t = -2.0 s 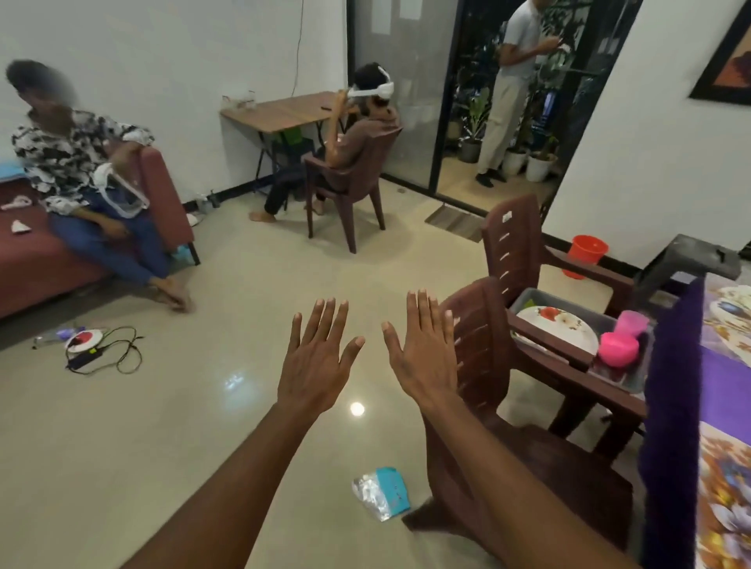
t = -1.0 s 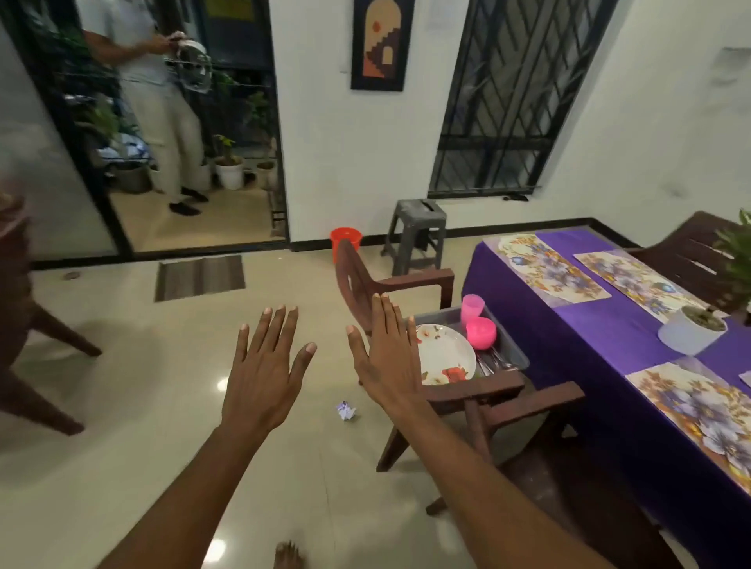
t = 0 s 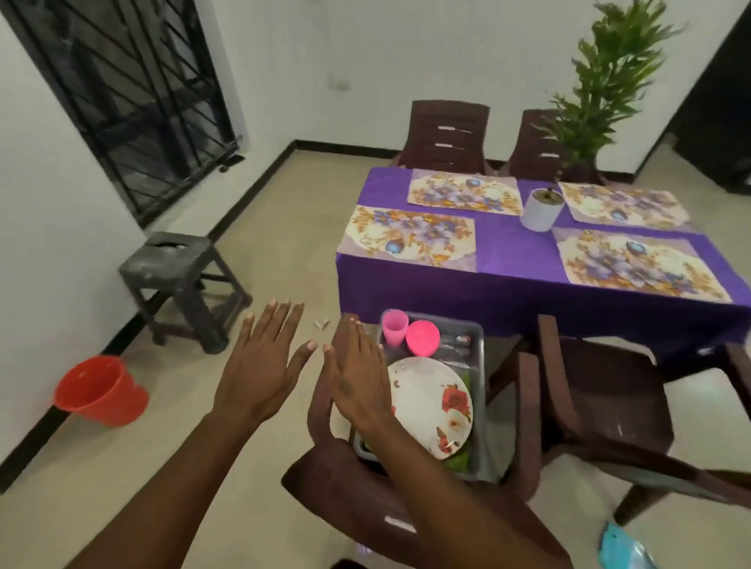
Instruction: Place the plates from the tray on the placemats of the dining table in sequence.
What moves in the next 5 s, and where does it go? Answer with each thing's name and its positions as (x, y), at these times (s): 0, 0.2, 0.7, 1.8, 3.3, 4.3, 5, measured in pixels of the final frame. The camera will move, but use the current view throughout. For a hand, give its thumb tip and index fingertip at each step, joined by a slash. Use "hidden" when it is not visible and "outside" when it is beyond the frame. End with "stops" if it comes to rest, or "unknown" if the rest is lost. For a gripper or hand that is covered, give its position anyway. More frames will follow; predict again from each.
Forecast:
white plate with rose pattern: (428, 406) (428, 406) (428, 406) (416, 404) (378, 215) (387, 234) (385, 227)
left hand: (312, 338)/(298, 300) (319, 310)/(314, 275) (352, 322)/(361, 309) (396, 371)/(397, 367) (341, 205)/(354, 197) (368, 216)/(374, 212) (371, 208)/(378, 207)
right hand: (330, 340)/(347, 318) (331, 323)/(347, 312) (374, 350)/(389, 358) (395, 433)/(395, 437) (375, 242)/(380, 241) (374, 257)/(380, 264) (367, 247)/(370, 256)

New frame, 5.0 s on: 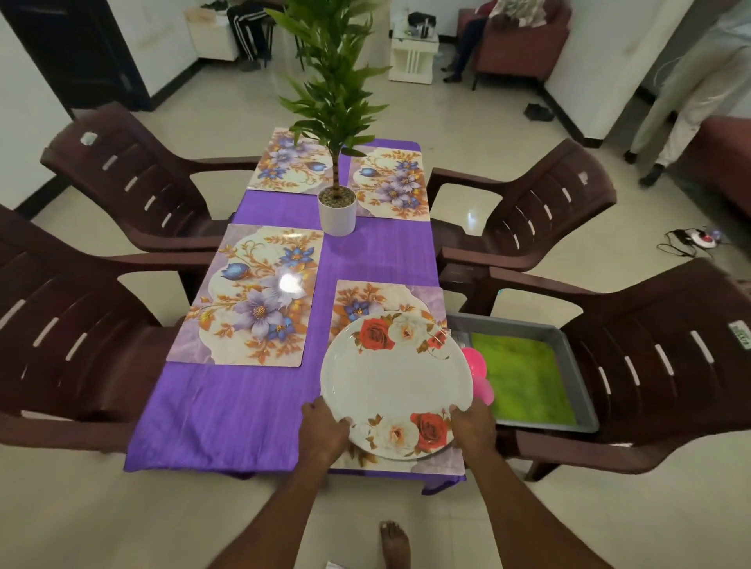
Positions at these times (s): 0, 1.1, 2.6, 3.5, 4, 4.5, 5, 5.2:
white plate with rose pattern: (397, 386) (389, 345) (256, 269) (218, 239) (102, 237) outside outside outside
left hand: (347, 416)/(327, 407) (316, 371)/(323, 371) (201, 282)/(200, 282) (164, 267)/(162, 258) (28, 279)/(24, 268) outside outside outside
right hand: (453, 411)/(458, 407) (454, 368)/(455, 373) (301, 293)/(316, 298) (269, 263)/(272, 258) (170, 259)/(175, 255) outside outside outside

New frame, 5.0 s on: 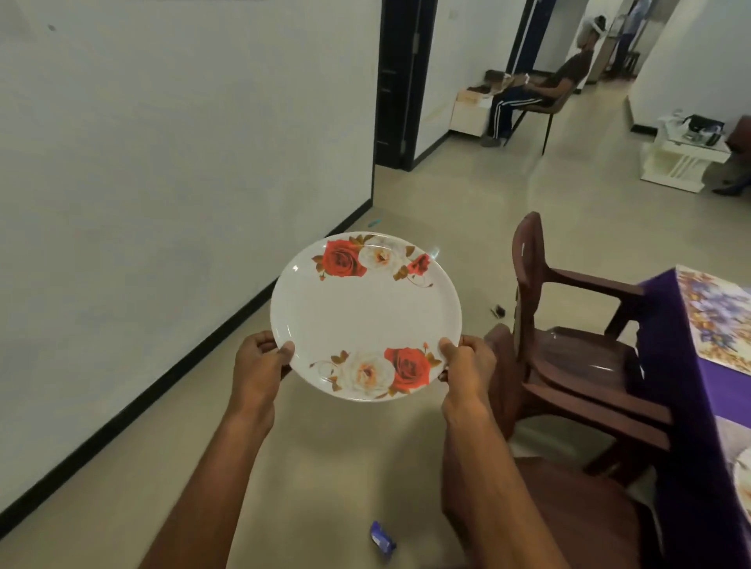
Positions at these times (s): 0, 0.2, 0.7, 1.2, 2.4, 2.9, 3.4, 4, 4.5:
white plate with rose pattern: (366, 316) (351, 263) (394, 175) (468, 127) (711, 157) outside outside (736, 299) (741, 299)
left hand: (292, 351)/(287, 339) (288, 292)/(286, 285) (349, 183)/(348, 180) (434, 131)/(436, 128) (691, 158)/(696, 159) outside outside outside outside
right hand: (447, 350)/(450, 346) (420, 291)/(423, 289) (439, 193)/(441, 194) (498, 146)/(500, 147) (699, 179)/(703, 176) (715, 253)/(718, 254) (698, 279)/(698, 277) (685, 280)/(685, 277) (683, 282)/(680, 280)

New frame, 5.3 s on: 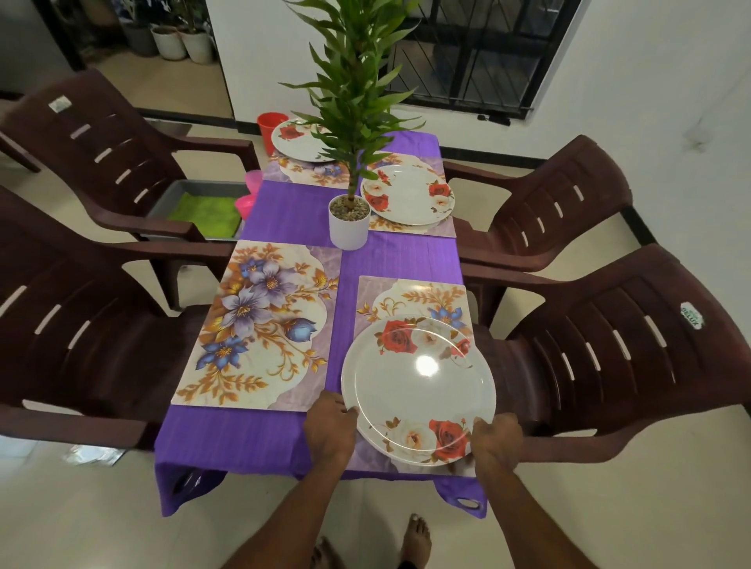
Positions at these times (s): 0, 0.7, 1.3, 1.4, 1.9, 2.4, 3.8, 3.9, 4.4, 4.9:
white plate with rose pattern: (419, 391) (324, 326) (283, 310) (280, 312) (283, 308) (285, 290) stops
left hand: (358, 402)/(346, 404) (254, 348)/(244, 347) (213, 318)/(210, 317) (214, 319)/(211, 321) (217, 314)/(210, 314) (201, 284)/(192, 267) outside outside outside outside
right hand: (475, 423)/(487, 428) (380, 339)/(388, 345) (321, 326)/(331, 331) (318, 327)/(329, 332) (321, 323)/(332, 327) (261, 278)/(292, 269) outside outside outside outside/(23, 5)

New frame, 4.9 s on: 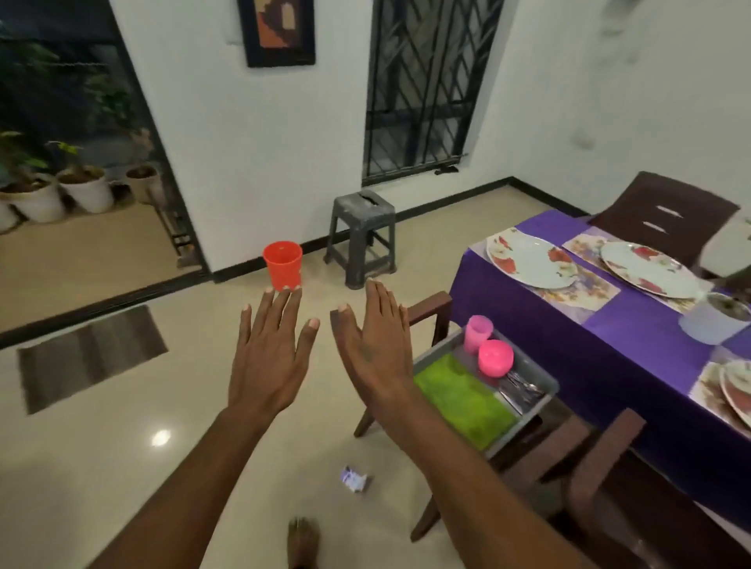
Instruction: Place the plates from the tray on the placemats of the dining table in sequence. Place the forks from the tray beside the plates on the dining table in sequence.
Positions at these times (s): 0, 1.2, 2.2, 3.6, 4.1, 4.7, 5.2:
metal fork: (518, 391) (518, 391) (518, 391) hidden hidden (553, 371) (561, 293)
left hand: (312, 314)/(294, 282) (449, 214)/(468, 215) (517, 337)/(535, 347) (523, 358)/(534, 366) (525, 356)/(534, 364) (542, 356)/(549, 367) (555, 291)/(546, 294)
right hand: (347, 300)/(371, 276) (455, 240)/(467, 256) (512, 358)/(506, 366) (524, 393)/(521, 400) (525, 389)/(521, 397) (546, 372)/(541, 368) (562, 300)/(555, 300)

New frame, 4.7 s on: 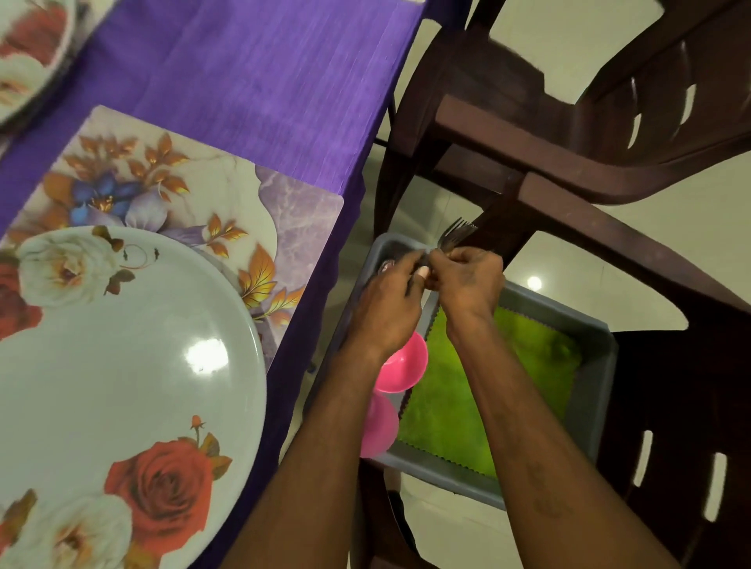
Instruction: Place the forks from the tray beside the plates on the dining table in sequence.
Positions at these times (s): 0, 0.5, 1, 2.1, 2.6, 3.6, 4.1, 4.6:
metal fork: (446, 242) (397, 255) outside outside outside outside outside outside
left hand: (420, 269)/(429, 251) (376, 278)/(408, 305) outside outside outside outside outside outside
right hand: (432, 255)/(431, 266) (390, 246)/(393, 271) outside outside outside outside outside outside

